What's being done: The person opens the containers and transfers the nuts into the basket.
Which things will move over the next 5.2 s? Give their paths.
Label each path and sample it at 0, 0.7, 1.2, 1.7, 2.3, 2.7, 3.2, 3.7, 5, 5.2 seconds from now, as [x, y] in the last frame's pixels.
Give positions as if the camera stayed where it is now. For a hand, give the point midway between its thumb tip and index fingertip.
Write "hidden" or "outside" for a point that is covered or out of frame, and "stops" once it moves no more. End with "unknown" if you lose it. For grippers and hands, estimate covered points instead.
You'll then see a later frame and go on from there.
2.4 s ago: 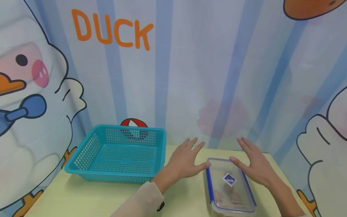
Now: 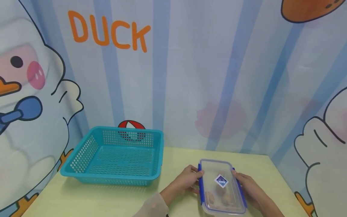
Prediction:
right hand: [226, 167] [227, 167] [228, 169] [230, 169] [226, 169] [226, 170] [226, 170] [228, 169] [227, 175] [227, 175]

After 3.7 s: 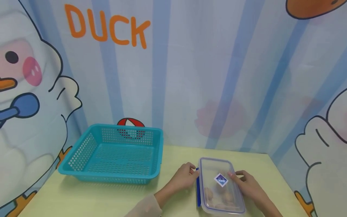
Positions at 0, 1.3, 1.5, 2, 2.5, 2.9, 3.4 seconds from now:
clear lid with blue rim: [222, 184] [219, 183] [219, 183] [221, 181] [228, 172] [236, 162] [251, 154]
left hand: [196, 165] [198, 172] [198, 172] [198, 170] [206, 159] [214, 149] [225, 145]
right hand: [227, 168] [227, 174] [226, 174] [228, 172] [238, 163] [248, 157] [260, 158]

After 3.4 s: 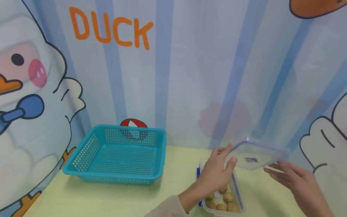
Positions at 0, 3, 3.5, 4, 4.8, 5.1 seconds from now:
clear lid with blue rim: [256, 154] [269, 193] [266, 194] stops
right hand: [264, 159] [277, 188] [275, 189] [267, 170] [239, 163] [232, 166]

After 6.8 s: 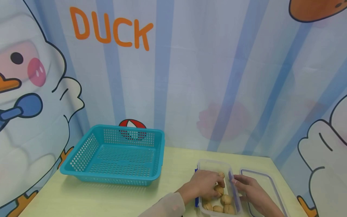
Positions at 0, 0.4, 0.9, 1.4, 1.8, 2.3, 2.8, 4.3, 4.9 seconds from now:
walnut: [219, 190] [219, 190] [219, 190] [219, 187] [219, 181] [188, 167] [151, 152] [146, 171] [146, 171]
left hand: [218, 186] [218, 186] [218, 186] [219, 183] [218, 176] [190, 164] [155, 151] [150, 155] [185, 164]

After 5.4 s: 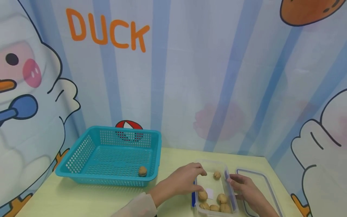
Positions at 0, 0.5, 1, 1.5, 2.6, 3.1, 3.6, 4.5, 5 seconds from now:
walnut: [202, 195] [202, 195] [202, 195] [203, 196] [201, 184] [176, 164] [151, 157] [145, 159] [144, 160]
left hand: [202, 178] [205, 184] [204, 186] [203, 189] [201, 179] [177, 162] [155, 154] [148, 156] [148, 157]

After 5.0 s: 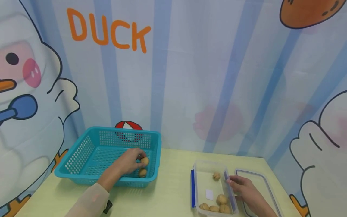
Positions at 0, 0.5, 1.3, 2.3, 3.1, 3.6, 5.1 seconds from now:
walnut: [204, 207] [204, 207] [204, 207] [204, 207] [205, 206] [205, 206] [157, 155]
left hand: [148, 158] [152, 150] [197, 177] [208, 194] [204, 198] [204, 199] [162, 153]

